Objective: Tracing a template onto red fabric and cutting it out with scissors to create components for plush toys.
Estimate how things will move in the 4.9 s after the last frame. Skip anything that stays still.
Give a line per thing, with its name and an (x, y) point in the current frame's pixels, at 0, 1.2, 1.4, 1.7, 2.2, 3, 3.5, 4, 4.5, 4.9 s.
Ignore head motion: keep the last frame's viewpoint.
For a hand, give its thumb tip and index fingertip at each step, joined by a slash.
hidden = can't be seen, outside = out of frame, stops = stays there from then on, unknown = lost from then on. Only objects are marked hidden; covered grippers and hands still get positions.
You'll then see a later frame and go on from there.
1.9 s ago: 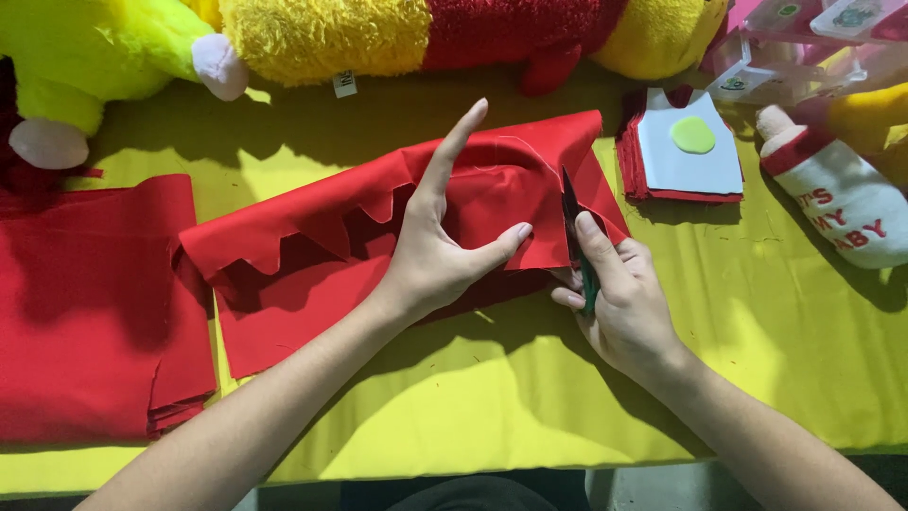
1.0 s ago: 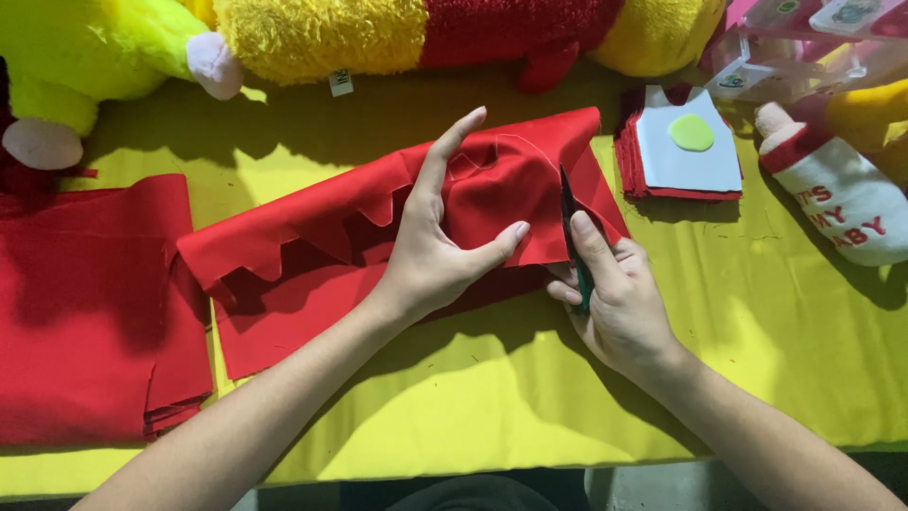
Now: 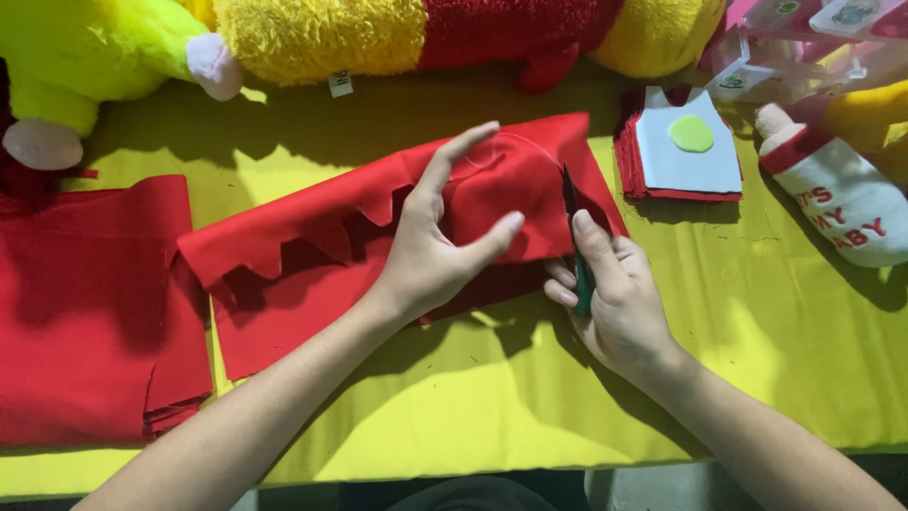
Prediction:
red fabric with scalloped edge: (383, 227) (363, 235) (356, 236) (357, 239) (362, 237) (361, 239) (360, 239) (363, 242) stops
small green-handled scissors: (576, 241) (566, 237) (552, 240) (551, 244) (544, 237) stops
left hand: (516, 216)/(491, 129) (491, 196)/(507, 172) (501, 205)/(493, 163) (506, 212)/(494, 162) (511, 212)/(492, 154) (511, 216)/(491, 158) (510, 212)/(486, 154) (518, 218)/(490, 158) (521, 222)/(493, 163) (524, 227)/(501, 169)
right hand: (576, 217)/(570, 253) (527, 255)/(538, 271) (528, 251)/(537, 278) (552, 218)/(529, 261) (547, 231)/(534, 264) (550, 231)/(543, 271) (551, 235)/(550, 280) stops

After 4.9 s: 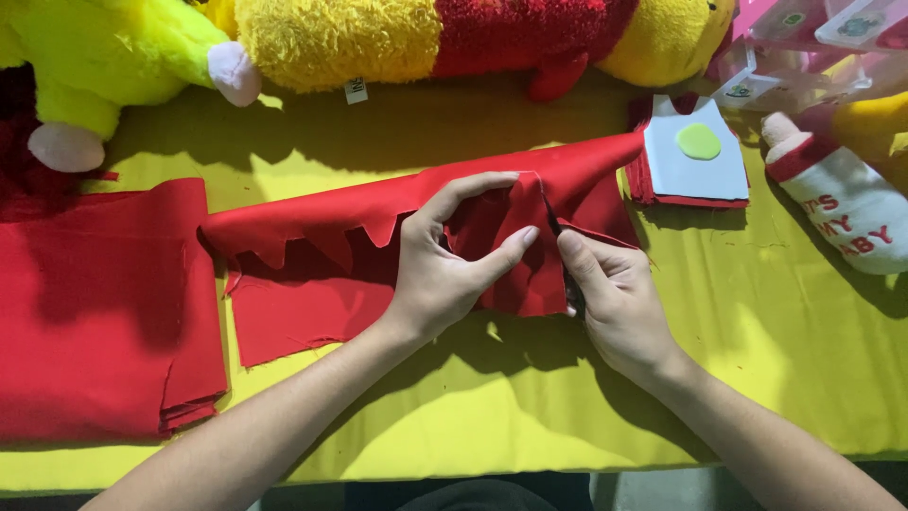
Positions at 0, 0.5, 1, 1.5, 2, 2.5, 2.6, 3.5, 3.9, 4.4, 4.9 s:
red fabric with scalloped edge: (386, 241) (388, 241) (388, 240) (390, 238) (392, 239) (395, 239) (395, 238) (402, 240) (402, 241) (398, 244) (357, 234)
small green-handled scissors: (558, 241) (558, 238) (556, 234) (555, 232) (554, 231) (558, 228) (558, 226) (564, 229) (563, 226) (565, 230) (626, 223)
left hand: (538, 231)/(515, 174) (536, 233)/(515, 177) (540, 231)/(513, 173) (541, 230)/(512, 171) (542, 234)/(514, 177) (546, 243)/(520, 175) (548, 245)/(521, 177) (554, 258)/(527, 173) (556, 257)/(529, 172) (548, 242)/(530, 172) (495, 202)/(492, 157)
right hand: (566, 241)/(561, 288) (570, 240)/(562, 288) (567, 247)/(542, 268) (552, 237)/(523, 245) (558, 243)/(530, 250) (562, 242)/(534, 253) (563, 245)/(536, 258) (569, 239)/(544, 261) (567, 240)/(542, 260) (562, 223)/(536, 254) (641, 209)/(580, 199)

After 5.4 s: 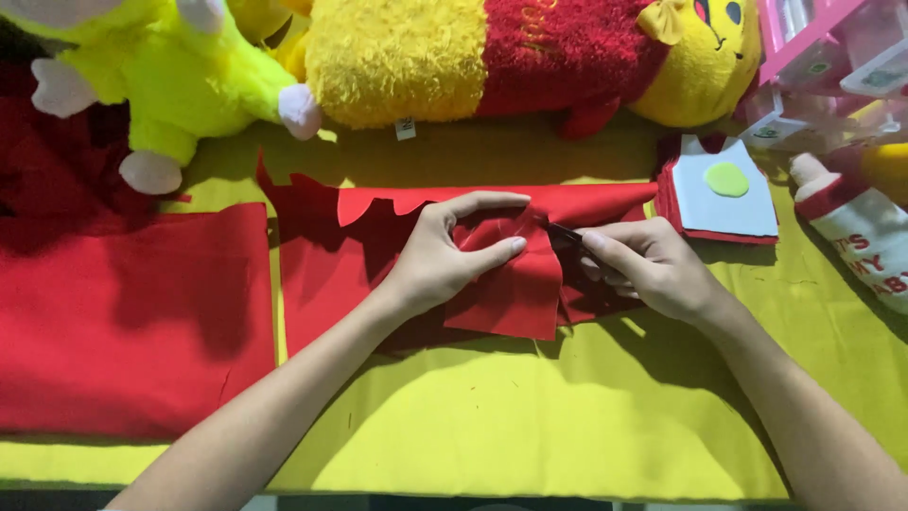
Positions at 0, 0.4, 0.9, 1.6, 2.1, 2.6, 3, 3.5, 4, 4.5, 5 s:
red fabric with scalloped edge: (475, 234) (478, 231) (477, 240) (477, 243) (486, 249) (487, 249) (482, 251) (479, 249) (482, 255) stops
left hand: (521, 242)/(527, 196) (521, 247)/(524, 193) (521, 257)/(523, 203) (528, 266)/(533, 204) (533, 270)/(539, 208) (531, 269)/(540, 203) (532, 271)/(541, 208) (528, 271)/(538, 207) (527, 273)/(539, 212) stops
right hand: (590, 236)/(579, 272) (589, 237)/(586, 279) (589, 238)/(590, 280) (583, 239)/(586, 280) (586, 244)/(584, 278) (585, 252)/(599, 288) (586, 246)/(588, 280) (584, 251)/(591, 284) (582, 255)/(587, 286) stops

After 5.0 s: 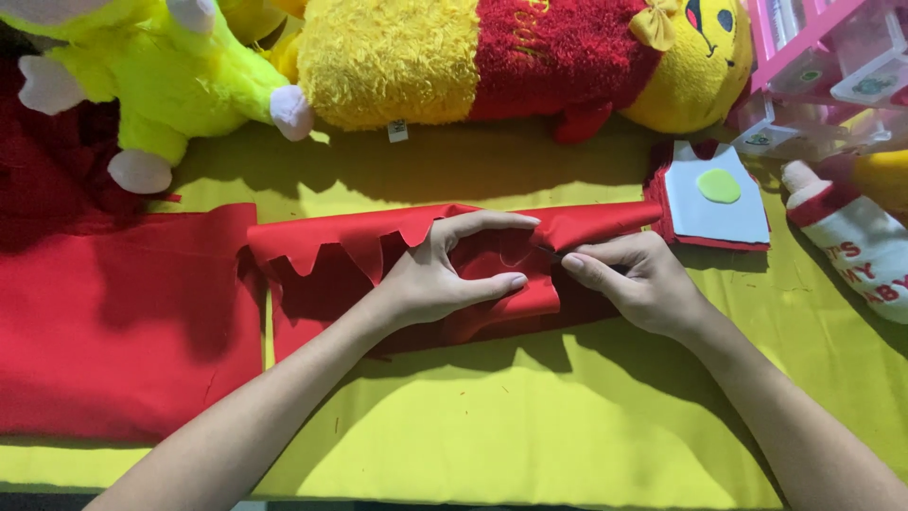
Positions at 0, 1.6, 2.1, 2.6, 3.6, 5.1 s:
red fabric with scalloped edge: (475, 261) (461, 267) (462, 278) (470, 285) stops
small green-handled scissors: (556, 257) (549, 297) (541, 304) (541, 311) (535, 314) (527, 313)
left hand: (522, 282)/(535, 219) (492, 301)/(522, 242) (481, 323)/(521, 266) (449, 298)/(487, 253) (410, 302)/(435, 275) (423, 296)/(445, 272)
right hand: (570, 262)/(580, 295) (566, 289)/(572, 331) (553, 308)/(562, 341) (556, 313)/(583, 345) (553, 318)/(571, 347) (547, 320)/(585, 348)

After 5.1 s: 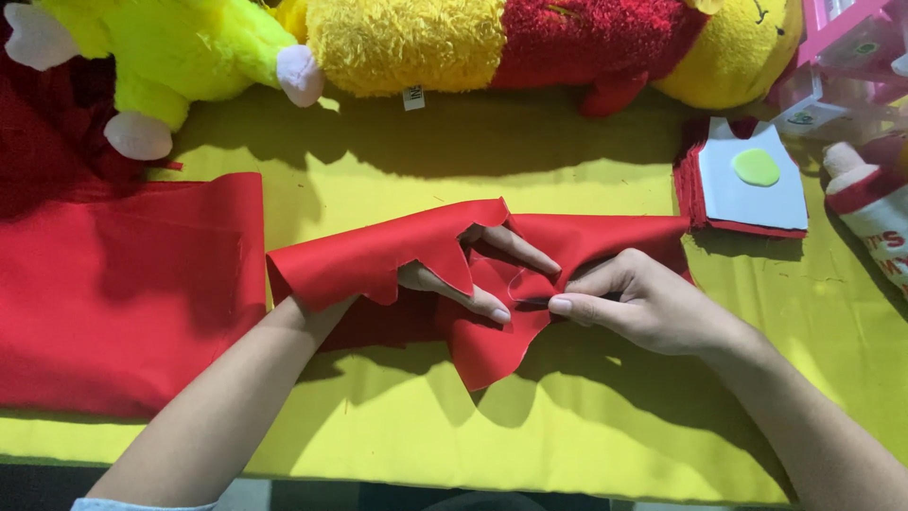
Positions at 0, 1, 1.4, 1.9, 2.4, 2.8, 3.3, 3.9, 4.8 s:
red fabric with scalloped edge: (482, 275) (473, 269) (477, 267) (480, 266) (483, 263) (485, 259) (486, 258) (491, 256) (497, 247)
small green-handled scissors: (542, 301) (546, 291) (545, 289) (543, 285) (543, 279) (543, 271) (544, 265) (550, 257) (554, 251)
left hand: (430, 279)/(453, 255) (513, 306)/(552, 248) (525, 306)/(556, 234) (525, 302)/(555, 231) (533, 299)/(558, 223) (538, 293)/(559, 215) (539, 285)/(555, 201) (541, 273)/(555, 191) (540, 265)/(543, 170)
right hand: (563, 309)/(602, 340) (553, 297)/(568, 326) (560, 295)/(552, 309) (562, 292)/(553, 305) (564, 286)/(551, 300) (558, 277)/(560, 303) (556, 273)/(550, 291) (560, 263)/(547, 278) (567, 261)/(543, 246)

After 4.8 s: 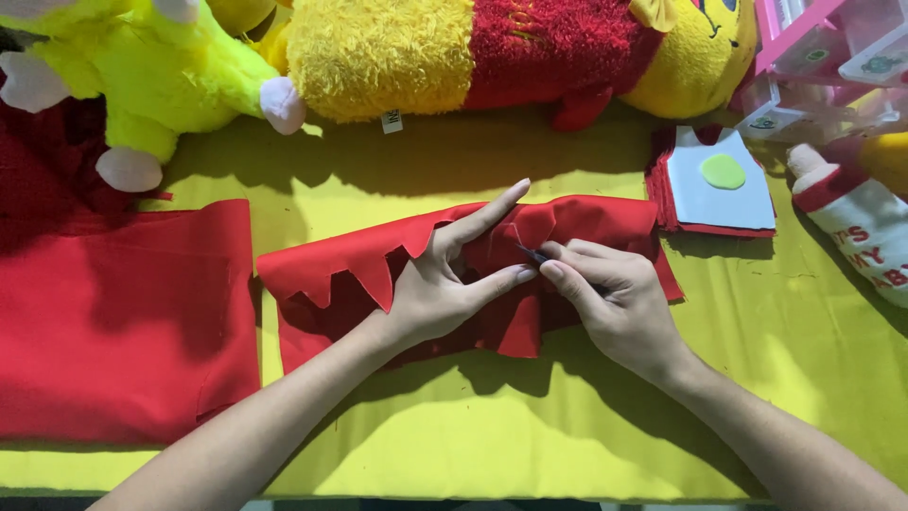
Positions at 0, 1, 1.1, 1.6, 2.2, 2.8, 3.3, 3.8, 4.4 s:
red fabric with scalloped edge: (482, 255) (489, 265) (490, 265) (495, 267) (491, 253) (467, 285) (468, 297) (476, 259) (479, 256)
small green-handled scissors: (538, 257) (545, 251) (546, 251) (548, 249) (551, 245) (562, 246) (545, 252) stops
left hand: (524, 271)/(522, 181) (538, 286)/(523, 189) (538, 287)/(524, 192) (540, 292)/(523, 197) (533, 256)/(525, 185) (495, 232)/(492, 179) (499, 265)/(505, 199) (511, 275)/(523, 215) (511, 272)/(522, 208)
right hand: (551, 267)/(527, 253) (556, 261)/(537, 274) (557, 260)/(539, 275) (561, 261)/(545, 275) (560, 253)/(539, 254) (579, 249)/(554, 262) (562, 256)/(577, 311) (563, 263)/(563, 303) (558, 262)/(543, 288)

